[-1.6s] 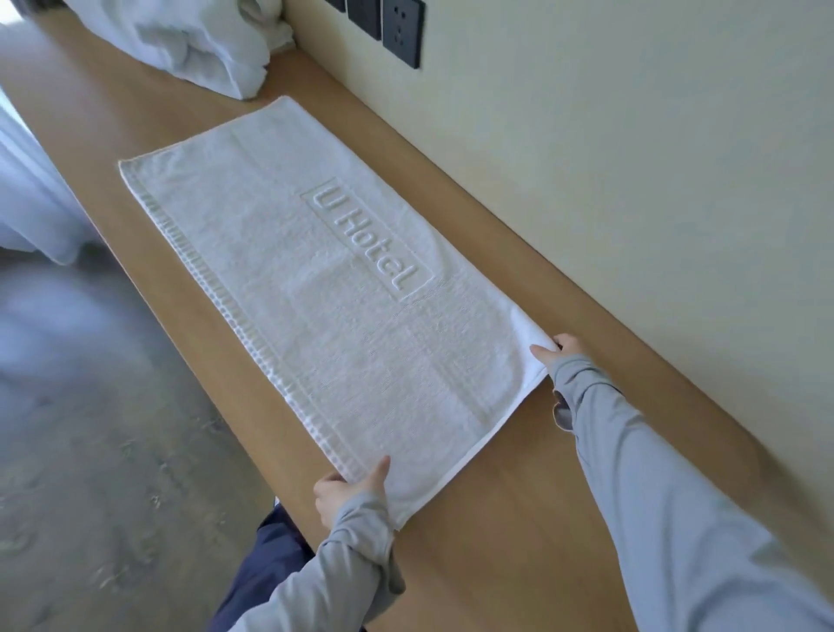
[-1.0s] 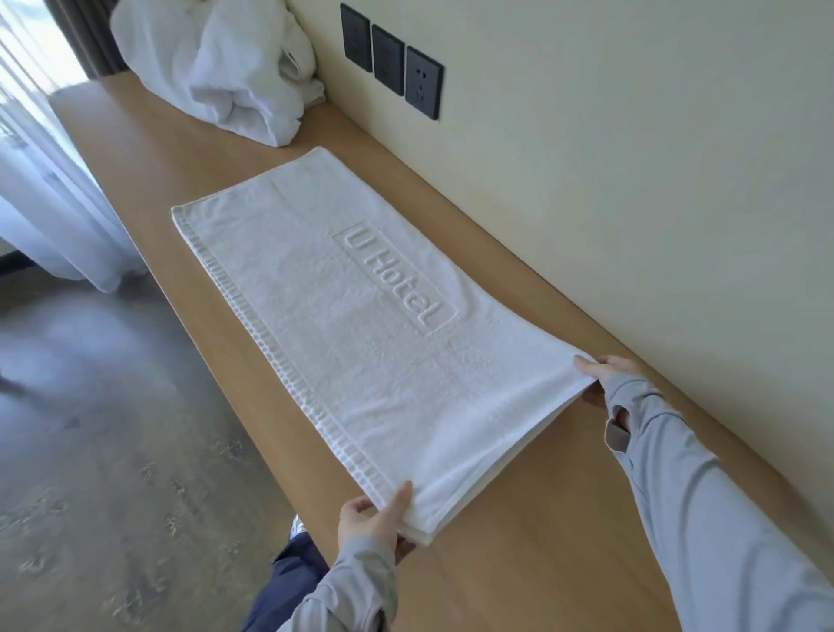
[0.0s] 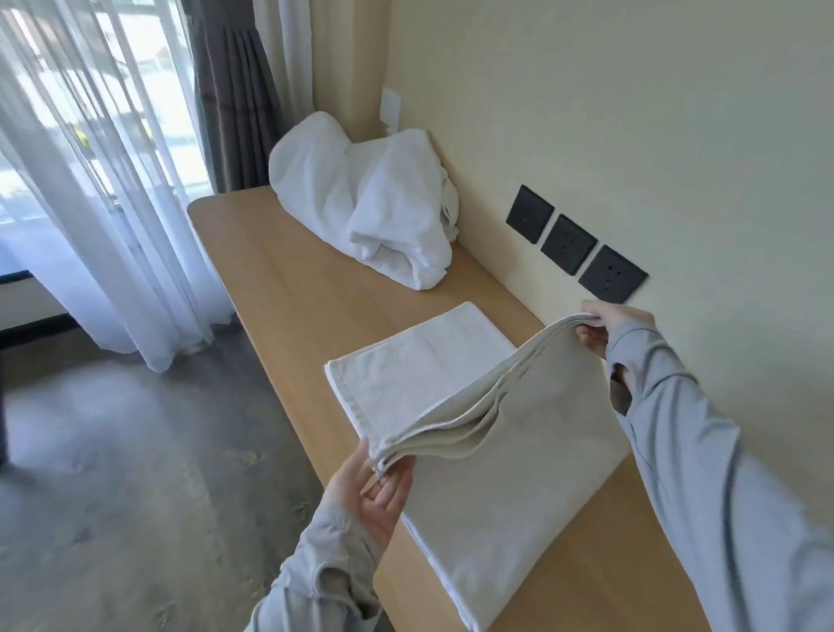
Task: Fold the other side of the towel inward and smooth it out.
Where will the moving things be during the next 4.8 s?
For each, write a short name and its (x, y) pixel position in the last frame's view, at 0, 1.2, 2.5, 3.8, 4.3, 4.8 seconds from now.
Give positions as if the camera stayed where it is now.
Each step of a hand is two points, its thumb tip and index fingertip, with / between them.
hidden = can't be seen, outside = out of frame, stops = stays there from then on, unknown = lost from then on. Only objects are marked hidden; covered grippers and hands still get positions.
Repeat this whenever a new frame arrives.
white towel with hotel logo: (489, 463) (430, 394) (429, 379) (426, 382) (428, 373) (430, 374)
left hand: (382, 436)/(400, 451) (329, 357)/(337, 371) (385, 329)/(371, 334) (373, 323)/(356, 330) (363, 303)/(346, 327) (387, 339)/(381, 329)
right hand: (579, 306)/(585, 316) (475, 298)/(483, 306) (458, 315)/(445, 303) (454, 301)/(454, 298) (451, 299)/(461, 291) (453, 323)/(456, 301)

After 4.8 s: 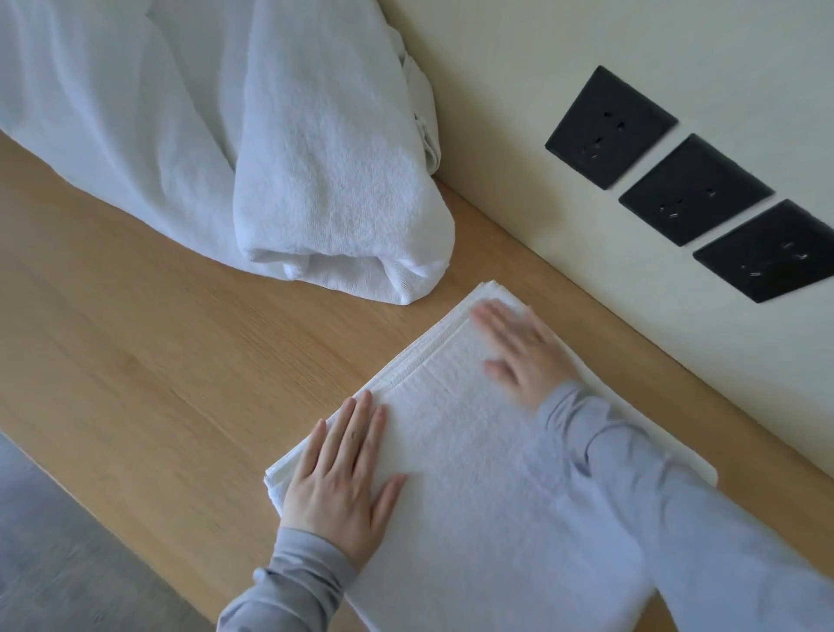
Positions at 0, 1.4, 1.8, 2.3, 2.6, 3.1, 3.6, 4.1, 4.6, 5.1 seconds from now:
white towel with hotel logo: (485, 485) (501, 503) (501, 503) (501, 503) (501, 503) (495, 501) (506, 512) (583, 564) (581, 556) (581, 556)
left hand: (399, 461)/(371, 412) (458, 511)/(408, 441) outside/(528, 579) (518, 576)/(454, 498) (434, 517)/(387, 451) (369, 529)/(288, 528) (401, 537)/(378, 559) (508, 431)/(473, 413) (524, 554)/(512, 477) outside/(477, 566)
right hand: (484, 359)/(477, 312) (605, 480)/(609, 426) (633, 511)/(624, 456) (538, 479)/(526, 423) (575, 405)/(578, 360) (564, 384)/(585, 365) (598, 399)/(630, 394) (719, 624)/outside (663, 629)/(685, 576) outside

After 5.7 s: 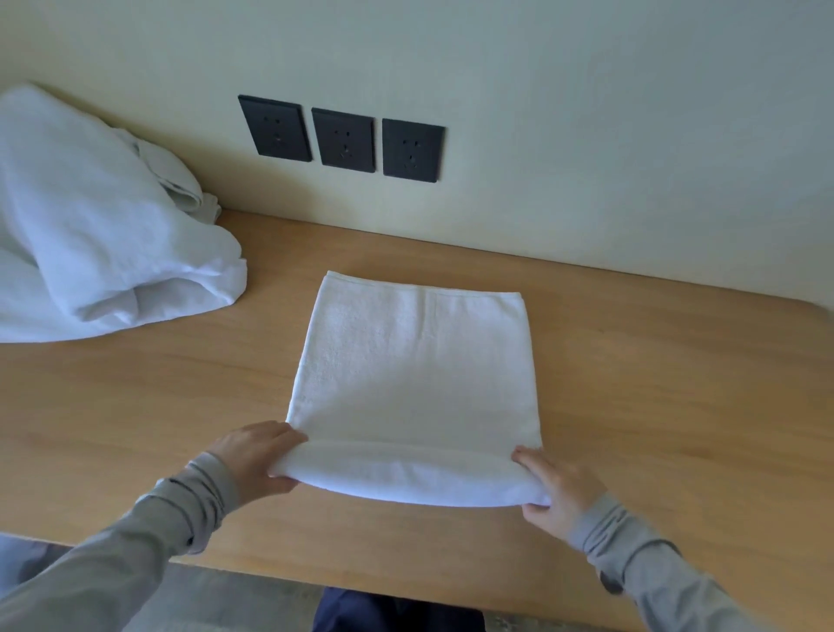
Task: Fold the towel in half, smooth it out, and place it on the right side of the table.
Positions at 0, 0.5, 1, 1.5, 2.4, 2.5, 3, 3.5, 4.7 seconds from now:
white towel with hotel logo: (417, 397) (425, 335) (425, 328) (425, 325) stops
left hand: (290, 492)/(306, 443) (320, 285)/(310, 295) (330, 254)/(322, 276) (346, 255)/(322, 248) (360, 302)/(351, 267) (367, 297)/(353, 261) (413, 327)/(406, 290) (364, 325)/(341, 291) (396, 294)/(377, 260)
right hand: (526, 509)/(511, 462) (540, 311)/(551, 301) (513, 272)/(524, 285) (512, 278)/(537, 295) (496, 311)/(519, 286) (490, 307)/(515, 280) (437, 336)/(453, 302) (500, 333)/(513, 302) (461, 303)/(472, 271)

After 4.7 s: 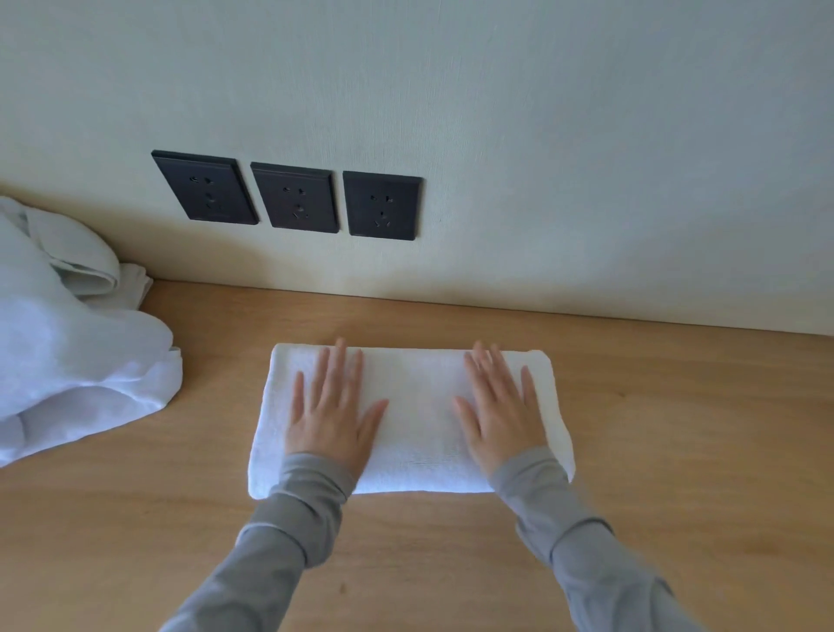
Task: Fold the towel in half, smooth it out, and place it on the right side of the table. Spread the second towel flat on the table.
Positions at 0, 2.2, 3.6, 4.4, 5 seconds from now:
white towel with hotel logo: (412, 417) (706, 388) (741, 372) (743, 361) (743, 361)
left hand: (377, 396)/(349, 344) (666, 379)/(659, 392) (774, 372)/(721, 402) (745, 405)/(698, 367) (124, 282)/(70, 224)
right hand: (460, 392)/(469, 347) outside/(832, 411) outside (831, 374)/outside (361, 263)/(393, 190)

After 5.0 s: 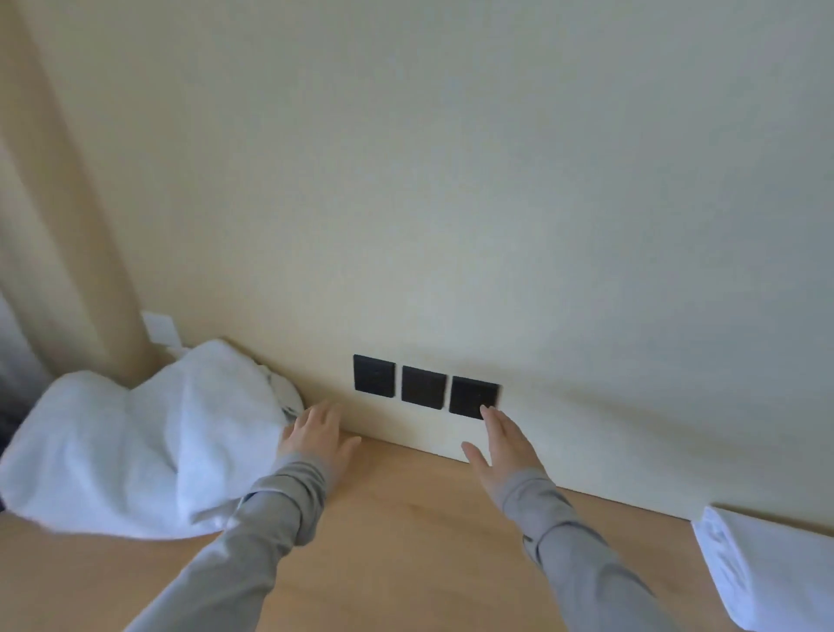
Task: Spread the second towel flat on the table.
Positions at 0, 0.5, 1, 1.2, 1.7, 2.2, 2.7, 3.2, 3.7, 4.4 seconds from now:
plain white bath towel: (156, 450) (156, 450) (151, 444) (161, 441) (152, 423) (260, 397) (482, 624) outside (478, 618) outside
left hand: (358, 427)/(337, 397) (98, 442)/(66, 416) (24, 455)/outside (59, 430)/(18, 438) (102, 391)/(73, 413) (214, 334)/(188, 360) (380, 540)/(347, 529) (331, 521)/(320, 549) (305, 570)/(272, 564) (353, 513)/(329, 506)
right hand: (467, 434)/(485, 398) (277, 416)/(295, 378) (245, 420)/(281, 405) (235, 417)/(275, 410) (222, 405)/(245, 405) (338, 378)/(375, 391) outside (526, 614)/(536, 570) (389, 564)/(395, 531) (681, 611)/(692, 619)

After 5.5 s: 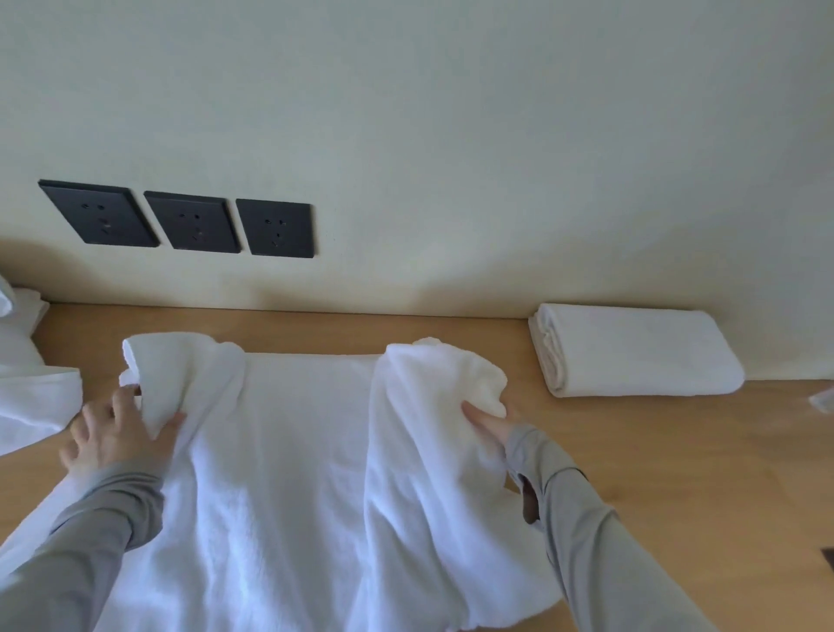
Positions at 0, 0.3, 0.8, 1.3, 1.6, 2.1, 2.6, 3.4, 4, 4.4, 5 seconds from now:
plain white bath towel: (313, 482) (306, 479) (336, 469) (353, 477) (359, 483) (341, 490) (344, 491) (265, 449) (211, 452) (197, 449) (192, 482)
left hand: (172, 420)/(128, 399) (346, 414)/(332, 376) (397, 436)/(368, 390) (461, 476)/(438, 421) (462, 476)/(439, 426) (446, 477)/(435, 424) (267, 471)/(257, 447) (116, 475)/(93, 468) (96, 409)/(117, 419) (114, 398)/(106, 378) (29, 612)/(42, 611)
right hand: (456, 401)/(485, 399) (457, 414)/(483, 415) (564, 459)/(599, 453) (577, 534)/(605, 544) (613, 557)/(630, 571) (572, 502)/(597, 506) (488, 457)/(506, 429) (159, 367)/(155, 349) (149, 361)/(120, 360) (144, 367)/(121, 371) (147, 363)/(141, 358)

